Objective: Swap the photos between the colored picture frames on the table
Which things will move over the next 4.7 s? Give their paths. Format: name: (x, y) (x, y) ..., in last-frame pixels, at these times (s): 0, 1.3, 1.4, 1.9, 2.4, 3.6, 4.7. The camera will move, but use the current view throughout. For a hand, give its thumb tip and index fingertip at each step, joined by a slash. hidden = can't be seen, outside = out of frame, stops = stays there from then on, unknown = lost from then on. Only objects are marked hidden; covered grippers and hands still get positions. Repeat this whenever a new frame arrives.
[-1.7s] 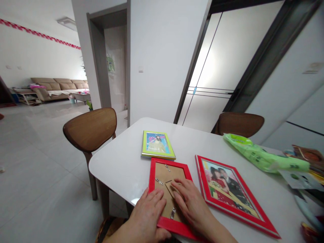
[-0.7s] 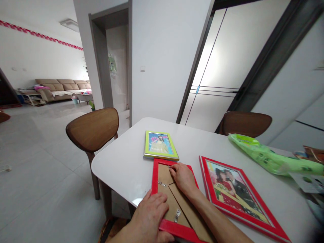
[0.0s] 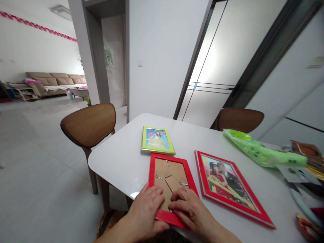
red picture frame with purple family photo: (171, 186) (243, 176) (240, 176) (234, 180) (230, 180) stops
lime green picture frame: (157, 140) (157, 140) (157, 140) (157, 140) (158, 141) (160, 186) (164, 190)
left hand: (170, 231)/(168, 201) (231, 196)/(210, 161) (228, 193)/(216, 166) (210, 194)/(211, 178) (159, 154)/(157, 148) (151, 186)/(148, 164) (143, 190)/(142, 170)

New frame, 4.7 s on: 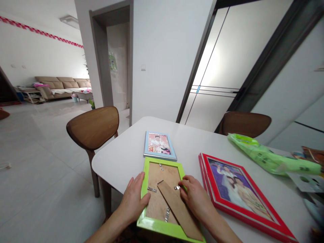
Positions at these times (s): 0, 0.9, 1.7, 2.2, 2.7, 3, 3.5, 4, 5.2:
brown backing board with stand: (167, 194) (166, 190) (167, 191) (168, 194) (167, 193) (166, 191) (145, 183) (126, 181) (118, 181)
photo of woman in yellow dress with cream insert: hidden hidden hidden hidden hidden hidden (164, 191) (164, 191) (138, 178)
left hand: (146, 194)/(144, 174) (146, 195)/(147, 176) (147, 197)/(146, 177) (147, 196)/(146, 176) (147, 197)/(147, 177) (149, 196)/(148, 180) (136, 174)/(137, 176) (114, 171)/(114, 164) (134, 181)/(137, 174)
right hand: (182, 187)/(177, 186) (153, 183)/(151, 187) (163, 167)/(162, 167) (163, 170)/(160, 166) (166, 207)/(161, 192) (174, 199)/(166, 185) (176, 184)/(175, 173) (189, 187)/(189, 173) (189, 185)/(192, 172)

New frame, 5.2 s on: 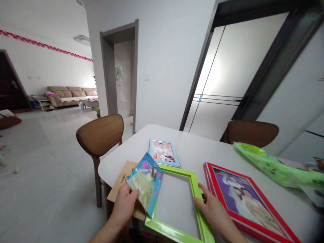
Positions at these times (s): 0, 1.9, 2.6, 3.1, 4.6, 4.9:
brown backing board with stand: (125, 184) (125, 184) (125, 184) (125, 184) (137, 182) (175, 197)
photo of woman in yellow dress with cream insert: (145, 183) (208, 199) (177, 196) (176, 197) (177, 198) hidden
left hand: (141, 188)/(143, 181) (190, 221)/(190, 214) (163, 215)/(164, 195) (165, 218)/(171, 207) (127, 202)/(131, 183) (164, 224)/(165, 199)

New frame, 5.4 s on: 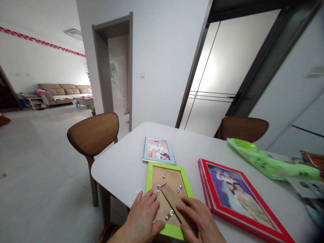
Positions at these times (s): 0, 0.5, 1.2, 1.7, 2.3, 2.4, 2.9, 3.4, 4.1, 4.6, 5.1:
lime green picture frame: (169, 196) (170, 196) (170, 197) (169, 197) (170, 195) (169, 195) (171, 195) (189, 179) (238, 188) (238, 190) (238, 190)
light blue picture frame: (158, 150) (158, 150) (158, 150) (158, 150) (158, 150) (158, 150) (158, 150) (158, 150) (158, 150) (161, 147) (159, 181)
brown backing board with stand: (169, 195) (170, 195) (170, 195) (169, 195) (170, 195) (169, 194) (171, 194) (182, 169) hidden hidden hidden
photo of woman in yellow dress with cream insert: hidden hidden hidden hidden hidden hidden hidden (193, 181) (238, 187) stops
pink portrait photo with cream insert: (158, 149) (158, 149) (158, 149) (158, 149) (158, 149) (158, 149) (158, 149) (158, 149) (158, 149) (161, 146) (160, 180)
left hand: (165, 228)/(163, 205) outside/(165, 207) outside/(165, 212) outside/(166, 216) outside/(161, 223) outside/(161, 222) (163, 218)/(164, 218) unknown
right hand: (183, 222)/(177, 206) (181, 194)/(180, 191) (174, 225)/(165, 213) (158, 193)/(151, 193) (165, 172)/(164, 175) (164, 169)/(165, 173) (180, 171)/(178, 174) (194, 188)/(178, 186) (260, 181)/(255, 178) (188, 198)/(185, 184) (187, 201)/(186, 189)

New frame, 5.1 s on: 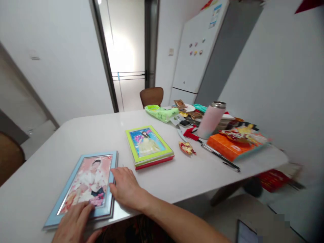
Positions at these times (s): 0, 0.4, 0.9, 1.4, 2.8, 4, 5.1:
light blue picture frame: (87, 186) (71, 182) (82, 197) (87, 201) (94, 198) (97, 190) (96, 193)
brown backing board with stand: hidden hidden (76, 198) (82, 200) (93, 197) (28, 226) outside
pink portrait photo with cream insert: (88, 184) (74, 181) hidden hidden hidden (100, 186) (61, 203)
left hand: (97, 227)/(96, 212) (68, 217)/(63, 205) outside/(46, 226) outside/(73, 229) outside/(80, 237) (5, 237)/(13, 229) (13, 239)/(10, 222)
right hand: (111, 185)/(111, 174) (96, 179)/(95, 164) (92, 207)/(85, 194) (94, 219)/(83, 216) (105, 177)/(103, 180) (111, 176)/(112, 165) (114, 172)/(115, 160)

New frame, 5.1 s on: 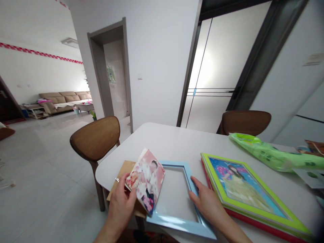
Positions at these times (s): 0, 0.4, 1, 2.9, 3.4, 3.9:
light blue picture frame: (175, 196) (175, 197) (173, 197) hidden (176, 184) (176, 184)
brown backing board with stand: (123, 181) (123, 181) (123, 181) hidden hidden (132, 180)
pink portrait photo with cream insert: (146, 181) (147, 190) (147, 184) hidden hidden (175, 188)
left hand: (135, 186)/(133, 174) (129, 201)/(127, 190) (139, 210)/(146, 187) unknown
right hand: (192, 188)/(191, 175) (192, 191)/(188, 181) (154, 176)/(151, 174) unknown

